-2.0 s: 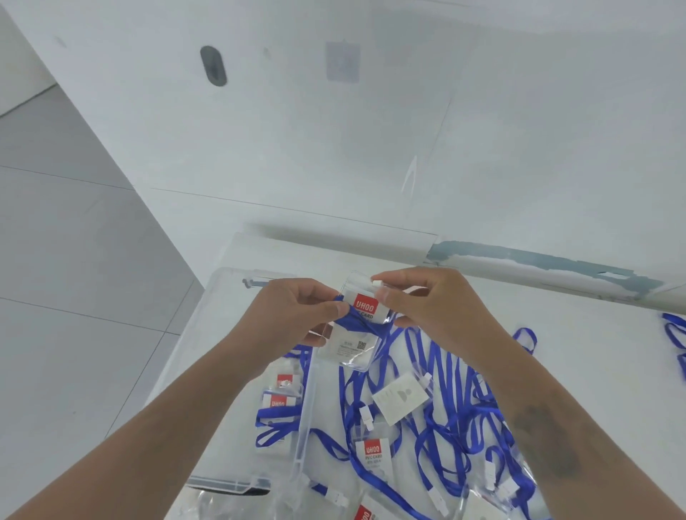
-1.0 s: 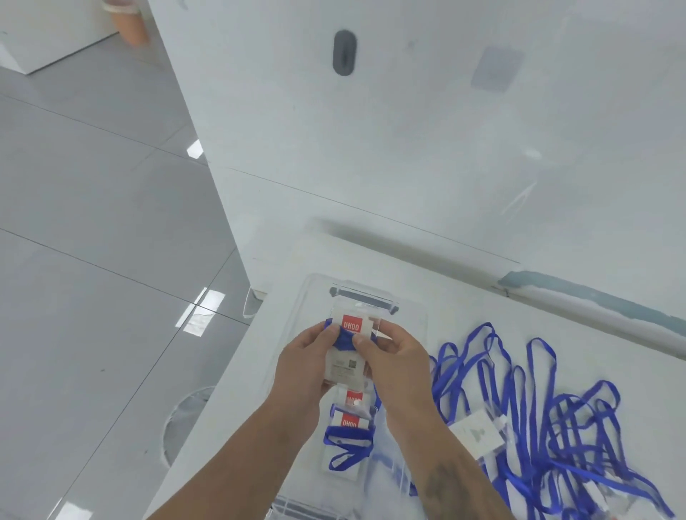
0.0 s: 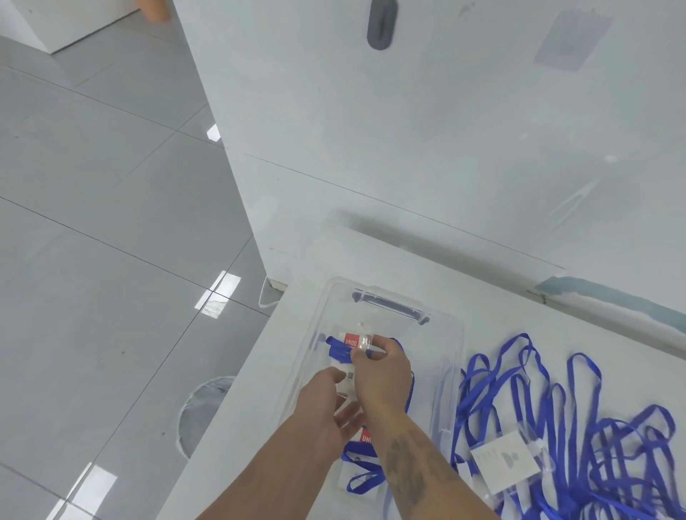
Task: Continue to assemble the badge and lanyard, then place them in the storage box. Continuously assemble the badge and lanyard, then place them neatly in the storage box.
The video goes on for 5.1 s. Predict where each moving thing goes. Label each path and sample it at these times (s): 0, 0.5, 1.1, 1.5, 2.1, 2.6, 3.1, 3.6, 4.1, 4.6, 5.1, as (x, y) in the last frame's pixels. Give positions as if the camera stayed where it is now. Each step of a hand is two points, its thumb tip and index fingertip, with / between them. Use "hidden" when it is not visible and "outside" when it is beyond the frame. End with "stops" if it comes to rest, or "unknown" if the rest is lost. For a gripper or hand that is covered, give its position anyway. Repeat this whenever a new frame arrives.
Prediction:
clear badge holder with blue lanyard: (345, 359) (335, 357) (338, 358) (356, 373) stops
clear badge holder with blue lanyard: (507, 461) (507, 461) (507, 461) (507, 461) (507, 461) (507, 461) (542, 451) (664, 439) outside outside outside
left hand: (351, 380)/(354, 384) (338, 384)/(340, 388) (335, 375)/(339, 379) (351, 343)/(354, 336) (536, 404)/(521, 355) (544, 471)/(520, 419) (554, 478)/(534, 425) (661, 423)/(662, 416) outside/(680, 398) outside (661, 438)/(676, 443)
right hand: (361, 344)/(369, 332) (351, 341)/(358, 337) (349, 346)/(377, 336) (394, 304)/(398, 303) (634, 420)/(639, 386) (607, 470)/(601, 441) (595, 473)/(582, 433) outside outside outside outside

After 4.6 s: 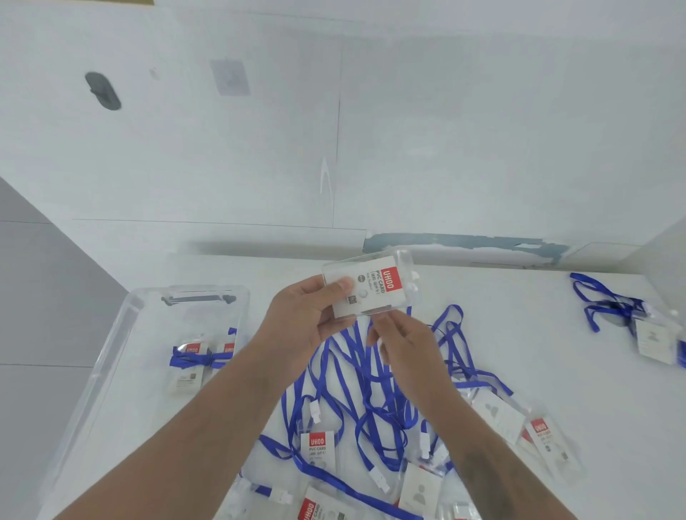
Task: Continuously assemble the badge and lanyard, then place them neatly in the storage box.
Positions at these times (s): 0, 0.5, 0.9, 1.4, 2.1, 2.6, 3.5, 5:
clear badge holder with blue lanyard: (368, 285) (350, 324) (363, 322) (346, 350) (328, 330) (344, 382) (277, 335) (199, 395)
left hand: (350, 281)/(356, 278) (342, 307)/(348, 306) (337, 315)/(347, 311) (329, 329)/(332, 325) (305, 314)/(306, 311) (318, 361)/(328, 362) (241, 344)/(247, 341) (166, 400)/(165, 401)
right hand: (379, 315)/(371, 344) (363, 316)/(352, 320) (383, 317)/(374, 318) (354, 323)/(348, 327) (336, 357)/(322, 346) (343, 340)/(347, 340) (268, 312)/(268, 325) (163, 370)/(177, 352)

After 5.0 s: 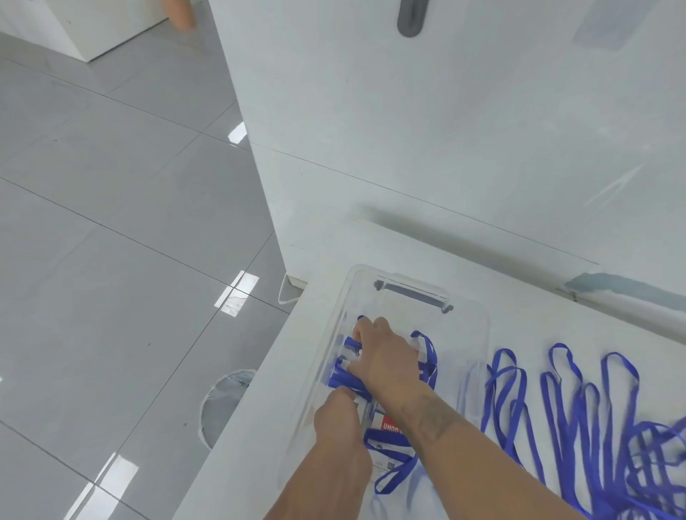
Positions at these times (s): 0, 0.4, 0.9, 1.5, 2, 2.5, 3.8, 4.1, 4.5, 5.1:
clear badge holder with blue lanyard: outside outside outside outside outside (604, 478) outside outside outside (629, 400)
left hand: (353, 396)/(358, 401) (355, 405)/(353, 412) (432, 378)/(444, 385) (563, 471)/(565, 460) (488, 491)/(474, 461) (575, 463)/(560, 443) (685, 466)/(676, 460) outside/(685, 414) (630, 433)/(625, 431) (575, 382)/(566, 374)
right hand: (342, 352)/(357, 338) (362, 353)/(363, 345) (515, 347)/(527, 350) (641, 509)/(643, 501) (508, 503)/(506, 477) (667, 490)/(652, 474) outside outside outside (650, 492)/(615, 488)

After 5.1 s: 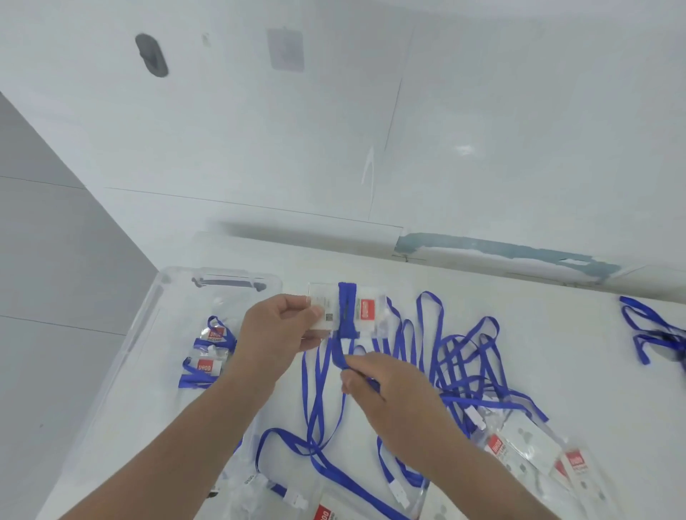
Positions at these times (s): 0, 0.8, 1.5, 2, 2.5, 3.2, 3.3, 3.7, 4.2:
clear badge holder with blue lanyard: (347, 310) (353, 323) (235, 323) (197, 366) (188, 397) (197, 406) (184, 409) (192, 412) (200, 418)
left hand: (317, 309)/(314, 306) (321, 337)/(329, 335) (209, 350)/(217, 347) (178, 383)/(182, 388) (157, 395)/(138, 406) (160, 404)/(153, 409) (160, 403)/(149, 409) (161, 402)/(159, 411) (173, 371)/(180, 379)
right hand: (346, 365)/(340, 374) (369, 298)/(348, 312) (232, 302)/(230, 286) (192, 346)/(187, 335) (177, 394)/(184, 381) (185, 393)/(196, 375) (192, 384)/(200, 372) (208, 379)/(214, 369) (209, 302)/(210, 305)

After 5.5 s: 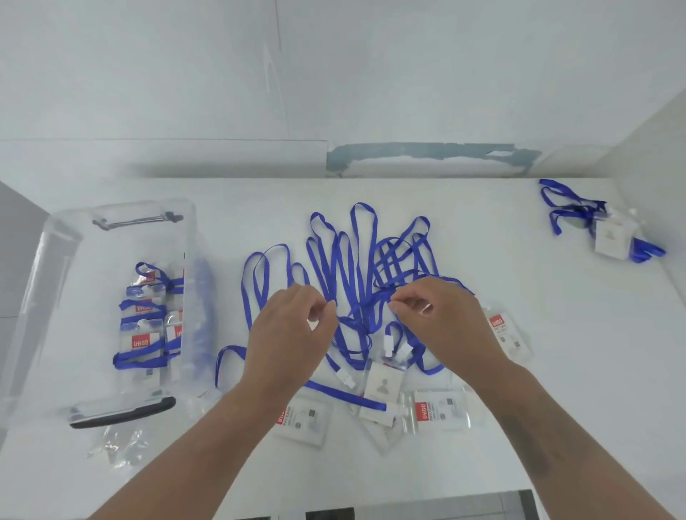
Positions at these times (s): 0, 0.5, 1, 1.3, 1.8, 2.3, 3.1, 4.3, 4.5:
clear badge holder with blue lanyard: hidden (440, 329) (443, 327) (428, 304) (384, 247) (318, 206) (298, 226) (273, 216) (261, 240)
left hand: (329, 303)/(323, 316) (406, 305)/(399, 292) (419, 316)/(408, 324) (409, 280)/(408, 284) (369, 253)/(370, 249) (295, 204)/(306, 184) (261, 224)/(271, 212) (248, 222)/(256, 215) (235, 235)/(238, 227)
right hand: (396, 303)/(393, 303) (424, 335)/(438, 302) (429, 328)/(437, 306) (439, 296)/(442, 279) (393, 268)/(388, 270) (327, 232)/(314, 242) (309, 236)/(305, 229) (286, 241)/(275, 257) (270, 266)/(263, 264)

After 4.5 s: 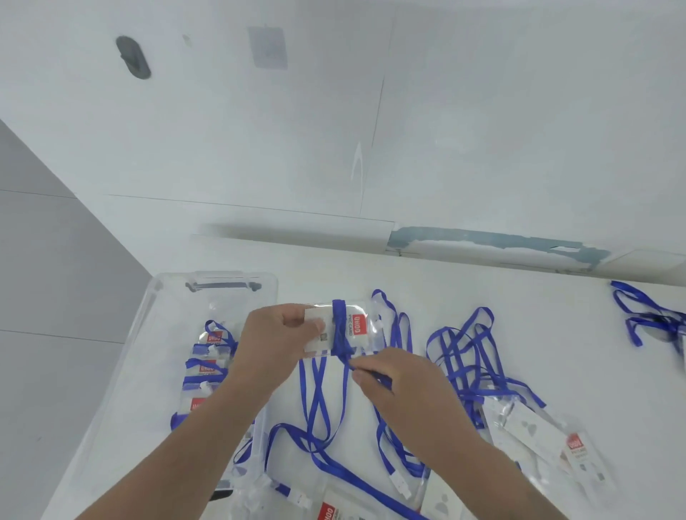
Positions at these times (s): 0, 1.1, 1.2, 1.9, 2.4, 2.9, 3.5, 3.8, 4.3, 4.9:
clear badge holder with blue lanyard: (342, 329) (250, 325) (231, 333) (224, 325) (247, 345) (250, 348) stops
left hand: (317, 321)/(321, 314) (217, 332)/(222, 322) (194, 332)/(197, 314) (193, 311)/(187, 310) (233, 332)/(227, 330) (237, 338)/(232, 347) (216, 304)/(216, 306) (226, 284)/(229, 283) (432, 363)/(436, 361) (510, 407)/(502, 390)
right hand: (354, 364)/(343, 357) (242, 305)/(247, 317) (220, 313)/(231, 320) (195, 348)/(205, 354) (220, 369)/(220, 371) (223, 363)/(222, 368) (225, 343)/(213, 353) (283, 315)/(273, 312) (502, 391)/(496, 381) (528, 432)/(538, 407)

